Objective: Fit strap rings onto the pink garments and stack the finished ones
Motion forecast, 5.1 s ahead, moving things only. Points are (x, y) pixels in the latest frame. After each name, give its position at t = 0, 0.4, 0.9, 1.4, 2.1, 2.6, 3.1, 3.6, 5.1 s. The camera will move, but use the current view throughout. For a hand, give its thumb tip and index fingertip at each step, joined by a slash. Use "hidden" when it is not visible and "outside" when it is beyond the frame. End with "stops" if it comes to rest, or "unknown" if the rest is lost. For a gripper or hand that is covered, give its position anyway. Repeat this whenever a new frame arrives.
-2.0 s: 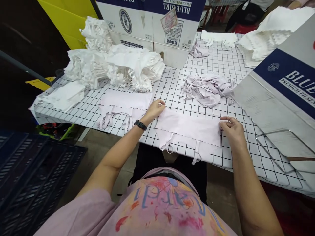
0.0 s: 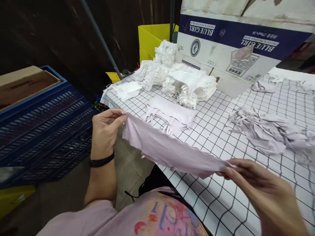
pale pink strappy garment: (170, 151) (167, 116) (172, 114) (171, 113) (173, 113) (171, 111) stops
left hand: (129, 117)/(125, 113) (148, 97)/(148, 97) (156, 97)/(156, 96) (157, 97)/(156, 98) (155, 99)/(156, 96) (174, 122)/(175, 123) stops
right hand: (226, 169)/(228, 162) (188, 113)/(191, 117) (192, 111)/(193, 115) (192, 111)/(193, 114) (196, 117)/(198, 115) (168, 141)/(167, 135) (175, 134)/(172, 131) (171, 137)/(167, 137) (162, 142)/(163, 140)

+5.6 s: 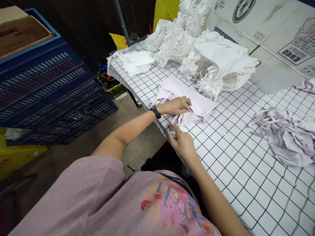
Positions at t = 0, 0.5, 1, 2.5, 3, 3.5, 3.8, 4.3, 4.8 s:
pale pink strappy garment: hidden hidden hidden hidden (292, 145) outside outside outside outside
left hand: (189, 111)/(190, 114) (189, 111)/(192, 113) (165, 94)/(167, 95) (186, 96)/(188, 96) (270, 149)/(282, 149) outside outside outside outside/(289, 204)
right hand: (170, 133)/(170, 127) (171, 133)/(170, 129) (161, 117)/(160, 111) (215, 141)/(208, 139) (295, 155)/(291, 142) outside outside outside unknown

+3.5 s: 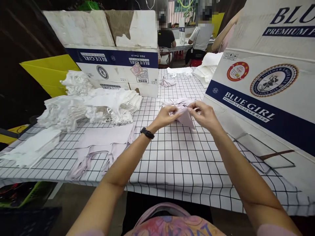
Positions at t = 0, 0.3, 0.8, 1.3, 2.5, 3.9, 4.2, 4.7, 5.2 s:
pale pink strappy garment: (185, 117) (185, 125) (178, 142) (182, 128) (168, 135) (164, 157) (164, 157) (179, 141) (194, 130)
left hand: (184, 114)/(178, 117) (177, 117)/(172, 120) (165, 117)/(164, 114) (188, 160)/(180, 157) (154, 116)/(165, 121) (168, 122)/(171, 113) (169, 122)/(178, 112) (175, 156)/(176, 126) (161, 154)/(161, 153)
right hand: (188, 109)/(188, 110) (191, 105)/(192, 109) (179, 117)/(183, 119) (197, 106)/(201, 113) (185, 129)/(188, 114) (172, 137)/(172, 138) (172, 137)/(172, 138) (194, 118)/(195, 118) (233, 99)/(234, 97)

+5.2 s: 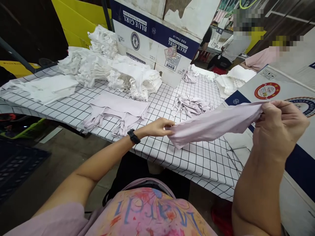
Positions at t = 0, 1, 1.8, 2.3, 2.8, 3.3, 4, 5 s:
pale pink strappy garment: (216, 123) (220, 105) (243, 164) (177, 135) (179, 132) stops
left hand: (175, 134)/(173, 133) (171, 79)/(175, 74) (165, 105)/(151, 79) (162, 117)/(163, 116) (161, 128)/(158, 129) (155, 148)/(152, 150) (170, 147)/(171, 144) (199, 152)/(205, 144)

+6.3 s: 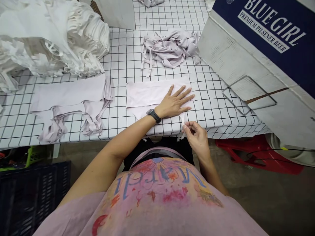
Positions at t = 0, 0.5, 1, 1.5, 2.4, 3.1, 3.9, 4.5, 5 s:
pale pink strappy garment: (157, 95) (157, 96) (159, 97) (161, 99) (161, 92) (162, 90) (160, 91) stops
left hand: (191, 109)/(196, 96) (190, 108)/(196, 95) (191, 108)/(196, 95) (190, 109)/(196, 95) (171, 104)/(172, 101) (173, 98)/(174, 100) (174, 98)/(172, 103) (173, 98)/(172, 104) (172, 96)/(172, 104)
right hand: (184, 125)/(183, 127) (191, 149)/(188, 149) (202, 168)/(196, 168) (208, 163)/(201, 156) (183, 114)/(181, 116) (177, 101)/(176, 106) (175, 101)/(174, 106) (176, 100)/(178, 106) (177, 99)/(176, 104)

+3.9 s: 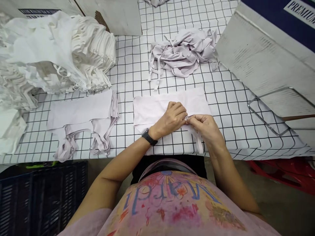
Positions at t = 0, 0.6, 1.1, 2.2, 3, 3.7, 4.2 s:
pale pink strappy garment: (171, 109) (170, 109) (170, 109) (172, 109) (164, 120) (159, 126) (154, 136)
left hand: (187, 115)/(185, 120) (186, 115)/(184, 121) (184, 113)/(184, 120) (150, 142)/(153, 134) (145, 142)/(152, 137) stops
right hand: (188, 119)/(187, 125) (189, 117)/(192, 125) (190, 117)/(190, 122) (149, 161)/(150, 161) (169, 185)/(164, 181) (201, 208)/(184, 194) (185, 200)/(185, 210)

